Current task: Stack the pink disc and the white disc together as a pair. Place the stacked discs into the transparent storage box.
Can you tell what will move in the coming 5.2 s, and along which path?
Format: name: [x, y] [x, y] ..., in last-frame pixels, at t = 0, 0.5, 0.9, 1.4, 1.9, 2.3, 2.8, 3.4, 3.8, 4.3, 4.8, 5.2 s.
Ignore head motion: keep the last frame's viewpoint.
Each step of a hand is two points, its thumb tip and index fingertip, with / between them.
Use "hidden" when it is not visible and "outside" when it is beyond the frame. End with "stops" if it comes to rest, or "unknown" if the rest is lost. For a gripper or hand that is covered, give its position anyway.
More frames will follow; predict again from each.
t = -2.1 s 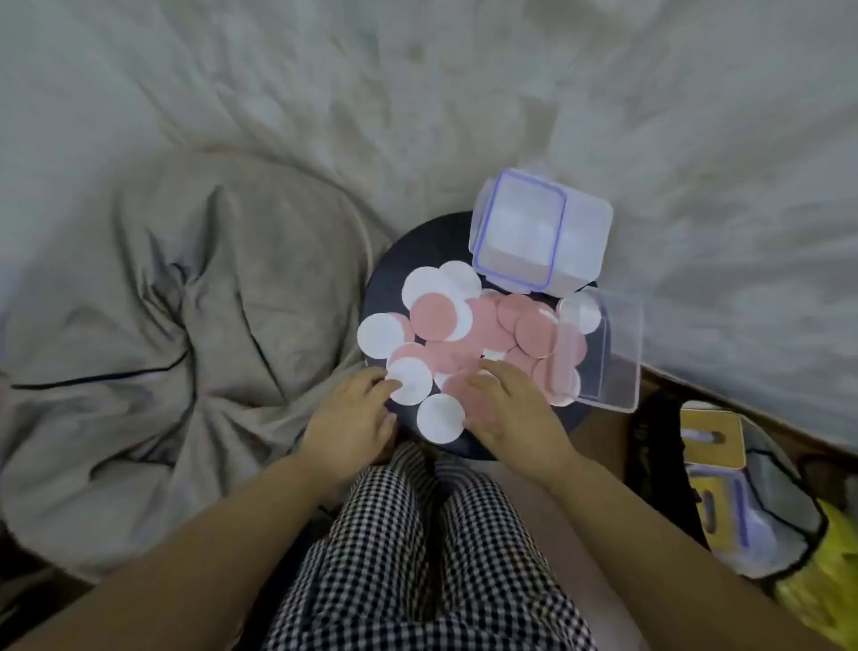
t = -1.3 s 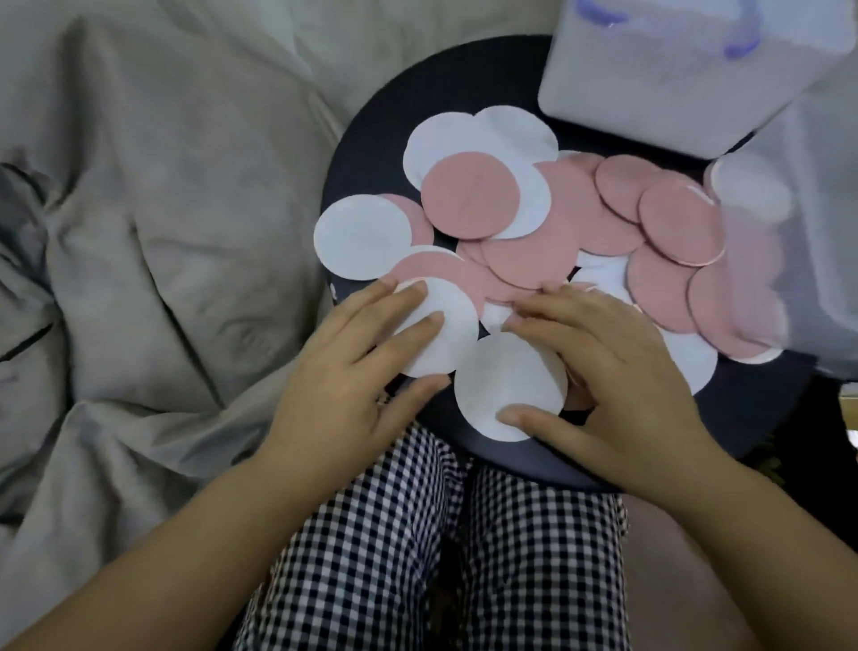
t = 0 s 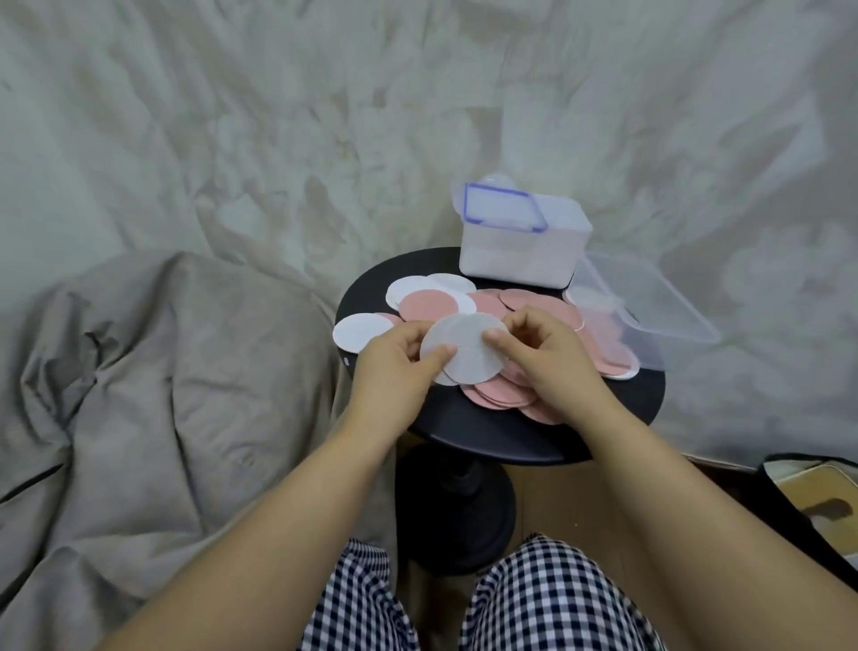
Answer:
transparent storage box: [638, 313] [638, 313] [638, 313] [638, 313] [638, 313] [638, 313] [638, 313] [638, 313] [638, 313] [638, 313] [632, 302] [616, 300]
white paper disc: [446, 349] [334, 339] [336, 356] [351, 363] [404, 371] hidden hidden hidden hidden hidden hidden hidden
white paper disc: [473, 348] [348, 323] [348, 341] [363, 351] [408, 358] hidden hidden hidden hidden hidden hidden hidden
pink paper disc: [413, 358] [412, 357] [428, 382] [433, 407] [461, 358] [446, 361] [439, 378] [437, 380] [434, 383] [652, 331] [685, 346] [619, 314]
left hand: [451, 344]/[451, 329] [323, 328]/[325, 320] [327, 342]/[328, 335] [343, 350]/[346, 343] [403, 360]/[407, 346] [417, 355]/[429, 320] [420, 387]/[411, 325] [402, 373]/[403, 341] [400, 380]/[403, 359] [584, 284]/[576, 303] [618, 312]/[611, 321] [583, 324]/[571, 335]
right hand: [485, 330]/[498, 341] [429, 371]/[426, 334] [425, 403]/[423, 377] [424, 443]/[427, 411] [487, 329]/[468, 348] [467, 351]/[454, 316] [460, 372]/[453, 329] [461, 371]/[449, 337] [461, 378]/[444, 348] [691, 329]/[694, 299] [732, 343]/[739, 316] [663, 296]/[659, 270]

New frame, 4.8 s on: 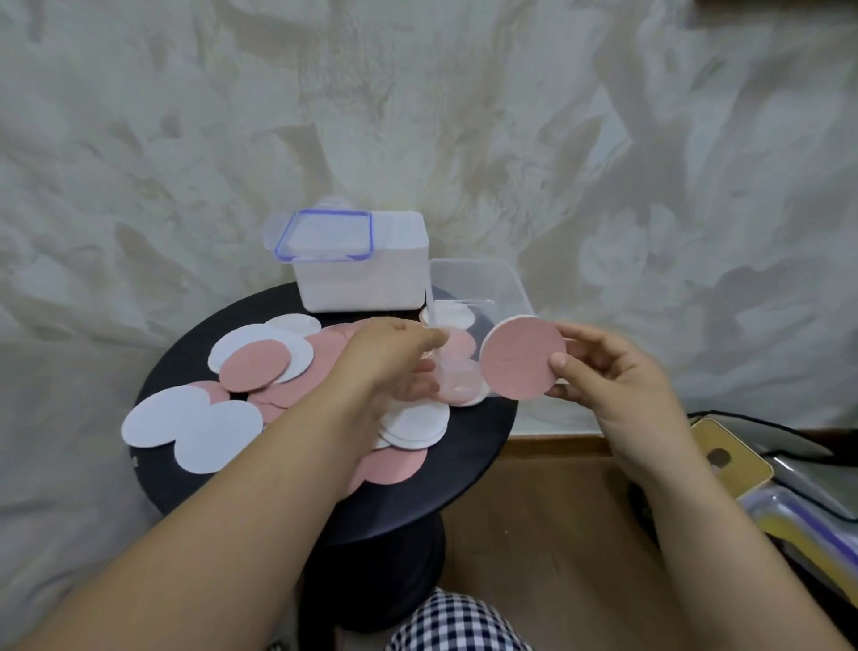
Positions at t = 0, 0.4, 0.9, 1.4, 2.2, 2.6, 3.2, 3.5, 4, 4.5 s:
transparent storage box: [476, 315] [420, 335] [368, 383] [355, 382] [384, 300] [351, 308] [387, 329] [411, 324] [423, 328] [478, 317]
pink paper disc: [521, 358] [424, 351] [358, 419] [361, 424] [405, 360] [386, 368] [428, 382] [445, 373] [443, 385] [482, 372]
left hand: [446, 338]/[445, 346] [374, 375]/[363, 391] [308, 414]/[299, 429] [299, 406]/[299, 419] [350, 366]/[355, 385] [339, 387]/[340, 388] [412, 342]/[442, 316] [434, 366]/[465, 305] [442, 370]/[473, 322] [377, 338]/[383, 322]
right hand: [552, 355]/[548, 328] [452, 328]/[428, 305] [363, 379]/[339, 374] [347, 377]/[326, 368] [500, 324]/[505, 274] [453, 388]/[451, 304] [480, 396]/[469, 334] [501, 401]/[491, 337] [496, 403]/[489, 333] [560, 396]/[551, 327]

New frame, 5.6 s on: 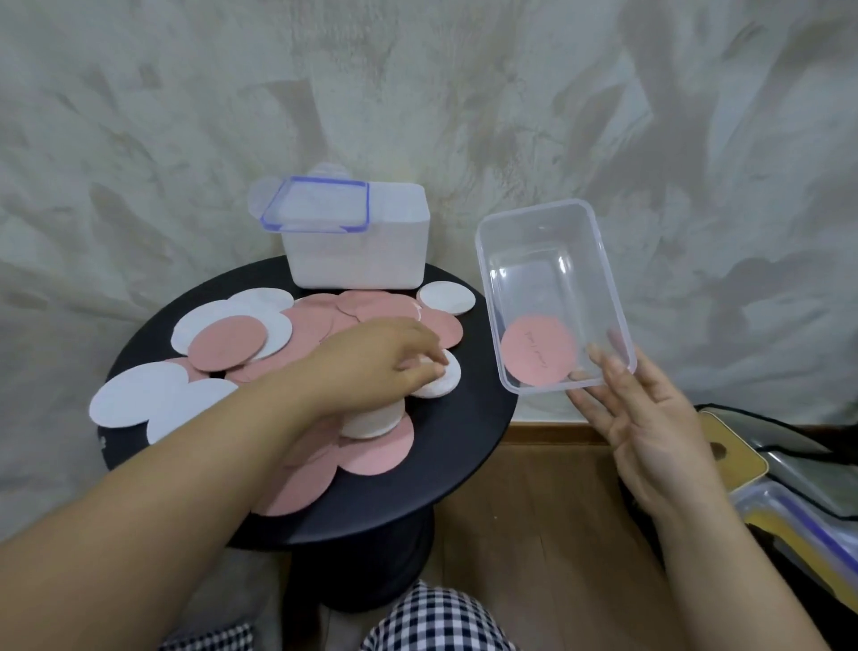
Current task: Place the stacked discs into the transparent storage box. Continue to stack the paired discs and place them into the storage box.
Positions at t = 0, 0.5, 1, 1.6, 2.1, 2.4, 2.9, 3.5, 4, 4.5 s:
transparent storage box: [552, 297] [557, 297] [567, 308] [526, 310] [514, 321] [512, 327] [489, 338] [474, 335] stops
pink paper disc: [539, 350] [540, 349] [551, 359] [515, 362] [503, 370] [497, 377] [475, 383] [460, 383] stops
pink paper disc: [306, 436] [306, 436] [306, 436] [306, 436] [306, 436] [306, 436] [306, 436] [306, 436] [306, 436] [258, 452]
left hand: [445, 361]/[452, 354] [449, 355]/[461, 329] [463, 339]/[469, 318] [426, 354]/[443, 328] [440, 381]/[452, 336] [444, 369]/[435, 324] [479, 393]/[465, 312] [307, 410]/[323, 386] [290, 507]/[292, 450] [230, 487]/[270, 463]
right hand: [611, 360]/[604, 334] [619, 364]/[601, 337] [635, 374]/[611, 342] [592, 358]/[579, 339] [575, 362]/[565, 345] [570, 353]/[562, 352] [546, 360]/[545, 338] [493, 453]/[502, 445] [304, 484]/[312, 409] [361, 479]/[380, 405]

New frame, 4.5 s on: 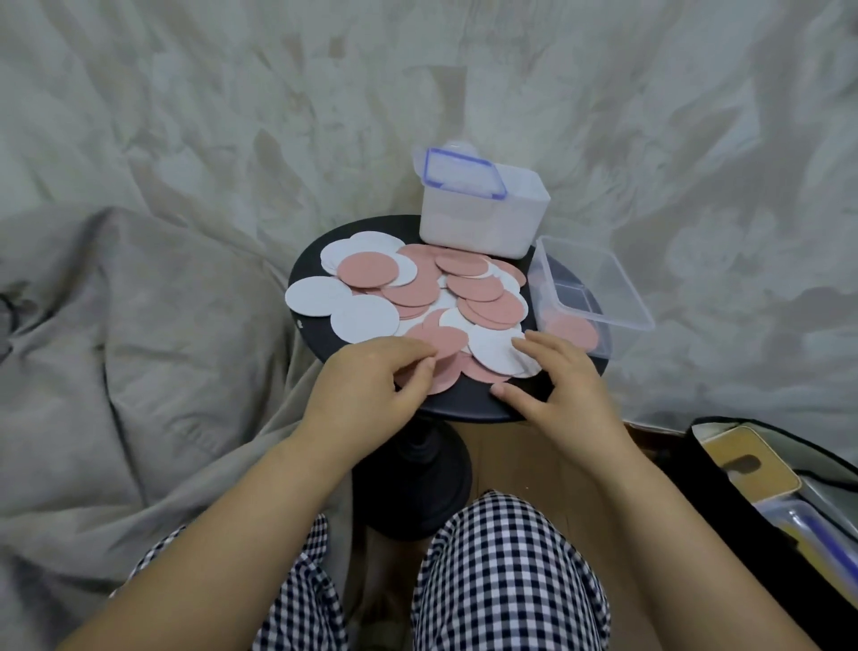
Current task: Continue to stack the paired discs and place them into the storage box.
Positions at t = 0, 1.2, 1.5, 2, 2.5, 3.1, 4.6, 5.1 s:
pink paper disc: [434, 344] [446, 321] [398, 325] [411, 340] [489, 337] hidden hidden hidden
white paper disc: [501, 349] [476, 333] [425, 334] [438, 355] [506, 365] hidden hidden hidden
white paper disc: hidden hidden [499, 352] [528, 382] [528, 350] [513, 366] [599, 283] [580, 311]
left hand: [431, 356]/[440, 355] [443, 330]/[441, 313] [401, 329]/[399, 315] [417, 352]/[414, 341] [494, 354]/[501, 319] [478, 370]/[475, 325] [578, 323]/[575, 291] [587, 318]/[572, 284]
right hand: [493, 385]/[508, 336] [508, 326]/[504, 321] [499, 374]/[505, 331] [548, 386]/[541, 377] [543, 344]/[543, 309] [535, 369]/[545, 321] [599, 268]/[585, 260] [563, 302]/[557, 299]

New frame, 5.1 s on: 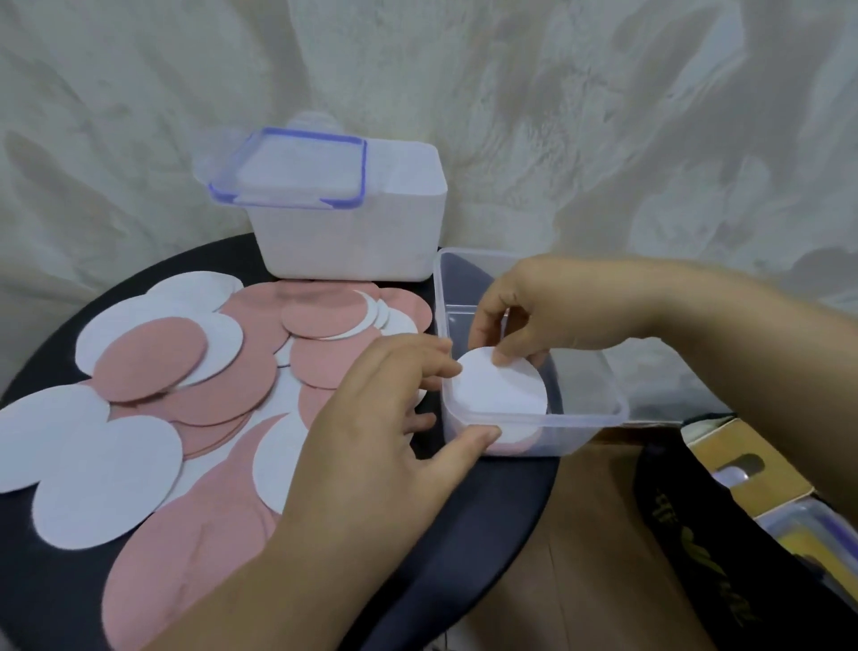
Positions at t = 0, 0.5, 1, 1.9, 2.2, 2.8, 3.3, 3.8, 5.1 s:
pink paper disc: [181, 580] [181, 580] [181, 580] [205, 570] [155, 620] outside outside outside hidden
white paper disc: [286, 463] [286, 463] [286, 463] [330, 499] [335, 520] [289, 639] outside outside hidden
pink paper disc: hidden hidden hidden hidden hidden hidden [184, 595] outside [277, 649]
left hand: [501, 430]/[470, 363] [501, 435]/[473, 365] [500, 430]/[475, 365] outside/[244, 604] outside/[182, 624] outside outside outside outside/[181, 615]
right hand: [480, 357]/[468, 356] [496, 378]/[466, 371] [482, 380]/[455, 378] [316, 589]/[321, 513] outside/[343, 516] [333, 634]/[319, 621] outside/[213, 587] [248, 635]/[242, 606] [361, 605]/[364, 519]

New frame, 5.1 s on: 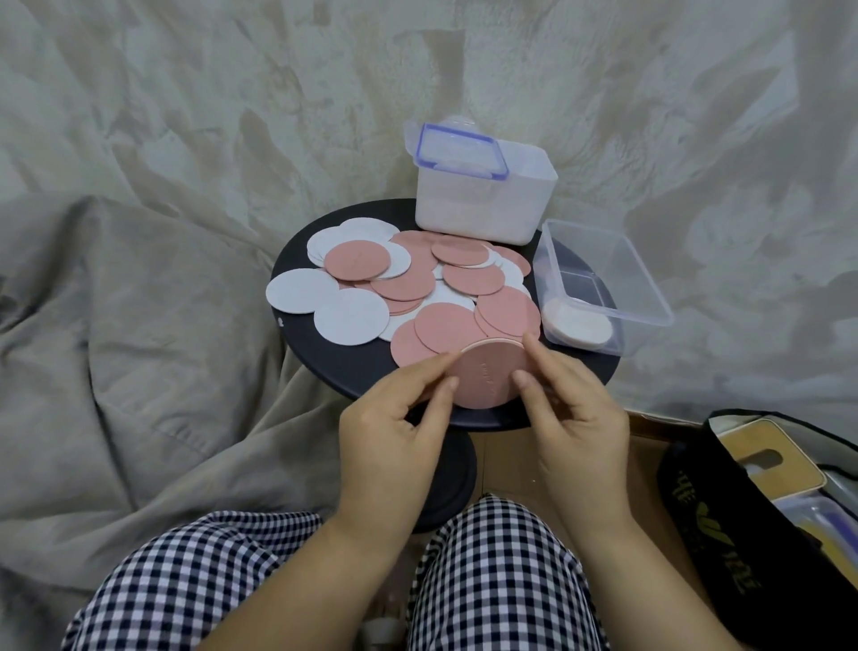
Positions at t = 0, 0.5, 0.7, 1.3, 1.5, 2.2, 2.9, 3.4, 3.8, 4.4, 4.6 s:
pink paper disc: [487, 373] [481, 378] [483, 375] [657, 264] [640, 255] [582, 310] [578, 321] [581, 316] stops
pink paper disc: [413, 345] [413, 345] [413, 345] [413, 345] [413, 345] [413, 345] [413, 345] [413, 345] [417, 355] [424, 369] [404, 381]
pink paper disc: [449, 328] [449, 328] [449, 328] [449, 328] [449, 328] [449, 328] [449, 328] [449, 328] [449, 328] [479, 360] [474, 364]
left hand: [455, 379]/[456, 339] [445, 379]/[453, 346] [446, 374]/[452, 348] [571, 324]/[565, 275] [593, 315]/[580, 262] [585, 321]/[581, 275] [586, 323]/[581, 276] [580, 320]/[573, 275] [461, 314]/[467, 307] [427, 429]/[430, 396] [395, 402]/[401, 389]
right hand: [517, 377]/[531, 326] [511, 380]/[526, 337] [517, 376]/[522, 336] [688, 253]/[697, 224] [660, 241]/[651, 221] [579, 291]/[564, 288] [586, 297]/[555, 303] [565, 298]/[554, 300] [512, 269]/[490, 252] [490, 398]/[478, 355] [465, 436]/[465, 374]

